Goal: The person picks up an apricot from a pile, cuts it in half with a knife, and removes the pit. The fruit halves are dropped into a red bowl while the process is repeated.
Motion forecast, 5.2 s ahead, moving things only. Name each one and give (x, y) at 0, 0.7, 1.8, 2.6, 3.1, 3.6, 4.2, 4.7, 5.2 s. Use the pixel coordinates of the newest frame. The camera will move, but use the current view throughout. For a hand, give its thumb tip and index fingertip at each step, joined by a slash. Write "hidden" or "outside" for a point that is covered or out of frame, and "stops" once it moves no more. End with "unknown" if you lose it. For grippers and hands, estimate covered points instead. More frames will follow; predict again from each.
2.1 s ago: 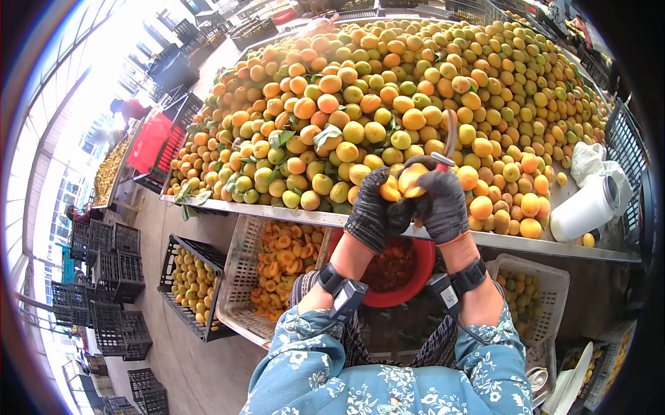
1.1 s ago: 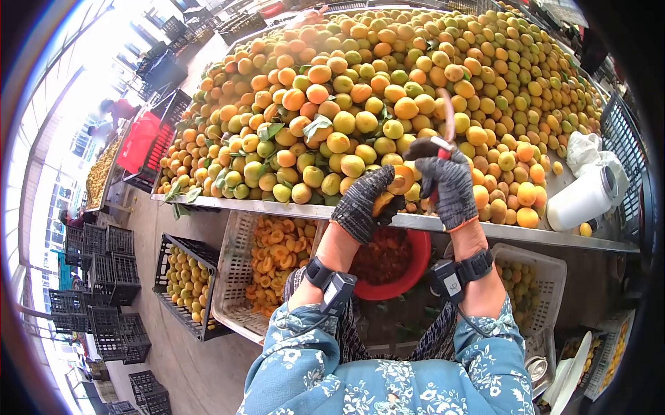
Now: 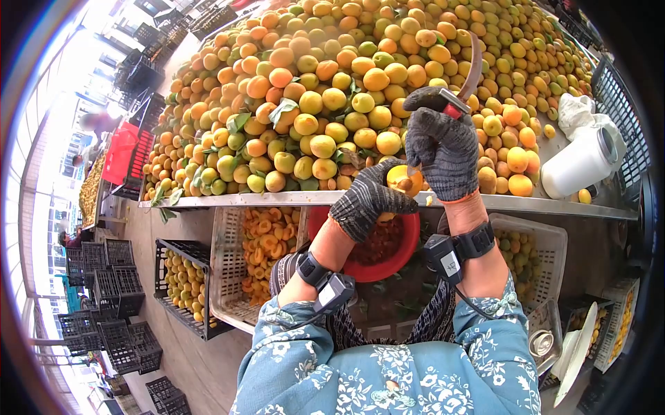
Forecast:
curved knife with red handle: (459, 101) (437, 105) (444, 114) (387, 124) (376, 148) (352, 164) (325, 183) (332, 169) (411, 117)
halved yellow-orange apricot: (402, 184) (395, 190) (392, 174) (350, 160) (275, 163) (281, 186) (320, 173) (319, 168) (224, 229)
left hand: (408, 198)/(411, 168) (405, 210)/(406, 210) (404, 191)/(396, 168) (361, 165)/(360, 151) (249, 144)/(275, 138) (257, 165)/(283, 163) (313, 169)/(304, 164) (316, 167)/(308, 165) (218, 219)/(213, 215)
right hand: (421, 112)/(412, 108) (397, 130)/(393, 126) (422, 106)/(415, 118) (369, 152)/(369, 142) (361, 169)/(360, 161) (340, 181)/(333, 173) (325, 193)/(317, 177) (326, 182)/(321, 181) (384, 139)/(387, 131)

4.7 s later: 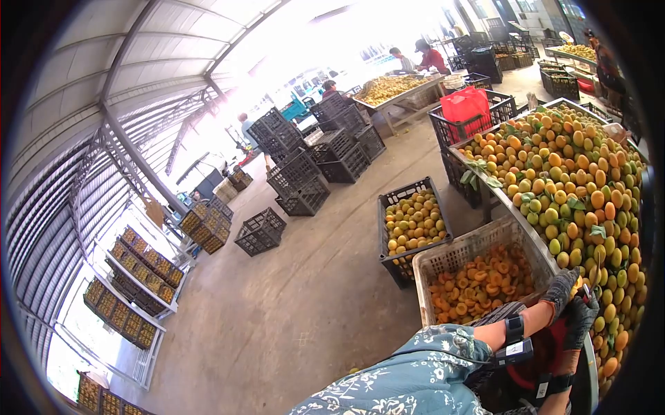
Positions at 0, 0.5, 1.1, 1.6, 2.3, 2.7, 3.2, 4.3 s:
curved knife with red handle: (587, 293) hidden hidden hidden (625, 313) (622, 304) (629, 297) (612, 313)
halved yellow-orange apricot: (578, 283) (514, 243) hidden hidden hidden hidden hidden hidden
large orange apricot: (597, 199) (597, 199) (597, 199) (597, 199) (598, 199) (614, 245) (611, 279) (602, 267)
left hand: (578, 281)/(576, 275) (521, 234)/(517, 228) (598, 234)/(604, 225) (586, 252)/(595, 235) (598, 207)/(596, 188) (612, 256)/(618, 235) (610, 295)/(618, 272) (602, 285)/(607, 259)
right hand: (578, 295)/(578, 291) (620, 306)/(622, 305) (619, 315)/(622, 312) (618, 315)/(620, 312) (615, 313)/(616, 311) (615, 308)/(617, 307) (619, 297)/(622, 292) (596, 328)/(595, 328)

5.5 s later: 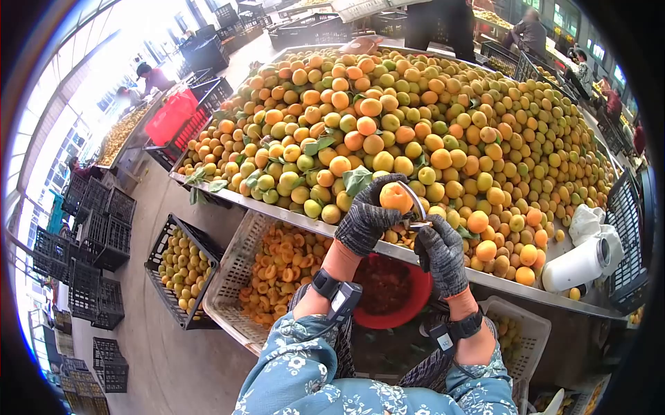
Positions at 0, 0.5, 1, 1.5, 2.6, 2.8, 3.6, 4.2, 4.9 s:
curved knife with red handle: (420, 216) (419, 220) (420, 219) (418, 204) (422, 215) (428, 212) (415, 221) (445, 212) (482, 202)
large orange apricot: (396, 197) (399, 201) (401, 203) (409, 202) (410, 200) (419, 202) (405, 207) (388, 196) (442, 214)
left hand: (404, 215)/(401, 178) (398, 209)/(407, 186) (403, 209)/(405, 188) (401, 198)/(423, 200) (403, 193)/(410, 190) (417, 197)/(420, 193) (397, 189)/(404, 188) (371, 177)/(387, 184) (429, 223)/(434, 212)
right hand: (424, 226)/(418, 225) (419, 228)/(415, 226) (416, 226)/(412, 225) (412, 225)/(410, 218) (416, 227)/(416, 219) (425, 224)/(422, 216) (407, 227)/(411, 216) (430, 225)/(432, 220) (469, 218)/(462, 210)

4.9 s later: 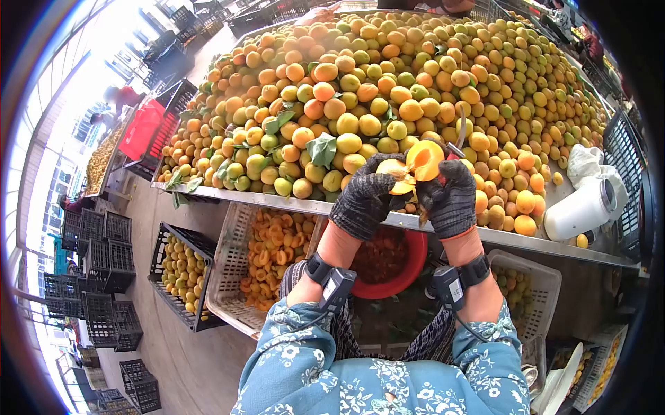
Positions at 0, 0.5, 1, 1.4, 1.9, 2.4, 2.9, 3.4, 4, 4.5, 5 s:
curved knife with red handle: (457, 147) (426, 158) (509, 148) (507, 151) (486, 151) (412, 168) (404, 166) (399, 185) (373, 192) (407, 181) (421, 174)
large orange apricot: (412, 168) (385, 191) (417, 214) (430, 214) (426, 212) (392, 198) (388, 207) (321, 219) (341, 227) hidden hidden
left hand: (396, 180)/(403, 167) (363, 160)/(385, 162) (409, 210)/(414, 192) (440, 217)/(444, 197) (439, 221)/(442, 197) (387, 188)/(394, 172) (387, 178)/(394, 168) (310, 203)/(322, 199) (325, 208)/(338, 203) (247, 197)/(241, 190) (336, 93)/(312, 82)
right hand: (445, 168)/(436, 160) (407, 186)/(395, 168) (494, 141)/(484, 144) (489, 145)/(473, 148) (469, 139)/(457, 152) (401, 181)/(402, 167) (394, 179)/(403, 174) (385, 213)/(383, 209) (357, 223)/(360, 209) (388, 201)/(391, 194) (404, 190)/(405, 181)

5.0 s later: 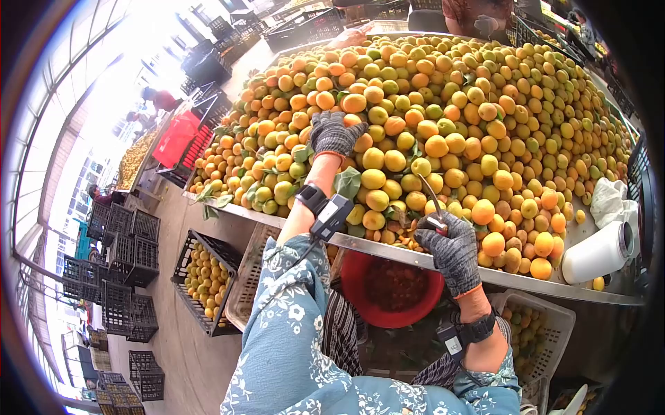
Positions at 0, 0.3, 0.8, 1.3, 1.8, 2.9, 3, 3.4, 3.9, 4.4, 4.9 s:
curved knife with red handle: (437, 218) (440, 211) (425, 206) (419, 206) (442, 201) (540, 218) (524, 216) (502, 233) (502, 206) (419, 212) (406, 212)
red-blushed apricot: (351, 122) (351, 124) (372, 194) (374, 195) (385, 193) hidden hidden hidden (453, 204) (389, 196) (378, 192)
left hand: (363, 126)/(340, 113) (357, 129)/(347, 117) (383, 201)/(378, 173) (366, 188)/(383, 185) (363, 177)/(397, 194) (493, 221)/(501, 210) (496, 237)/(503, 218) (514, 257)/(519, 229) (453, 216)/(453, 187) (378, 197)/(393, 182) (368, 192)/(379, 182)
right hand: (419, 234)/(422, 224) (419, 226)/(423, 219) (421, 215)/(417, 218) (415, 213)/(410, 219) (434, 207)/(430, 212) (527, 220)/(527, 215) (511, 225)/(515, 222) (493, 237)/(502, 227) (495, 213)/(489, 217) (415, 225)/(412, 226) (405, 222)/(400, 225)

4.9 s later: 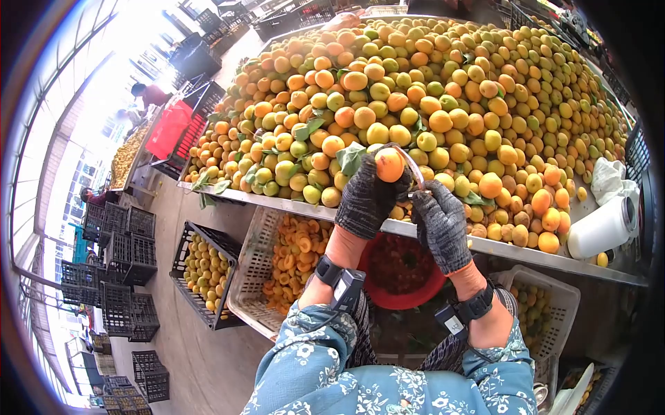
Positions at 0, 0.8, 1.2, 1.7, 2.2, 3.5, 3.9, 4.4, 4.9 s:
curved knife with red handle: (419, 183) (421, 182) (417, 186) (420, 182) (416, 181) (435, 183) (444, 177) (469, 167) (465, 176)
red-blushed apricot: (389, 164) (403, 175) (396, 174) (413, 177) (407, 172) (388, 170) (426, 190) (427, 185) (412, 202)
left hand: (379, 163)/(389, 154) (397, 172)/(405, 164) (380, 162)/(399, 160) (403, 165)/(422, 167) (387, 159)/(409, 162) (380, 158)/(397, 164) (418, 178)/(431, 189) (421, 188)/(424, 177) (401, 176)/(428, 181)
right hand: (419, 193)/(413, 196) (417, 196)/(414, 187) (413, 197)/(412, 188) (417, 195)/(416, 189) (411, 195)/(415, 188) (425, 191)/(422, 186) (424, 206)/(430, 169) (447, 194)/(443, 171) (442, 200)/(439, 172)

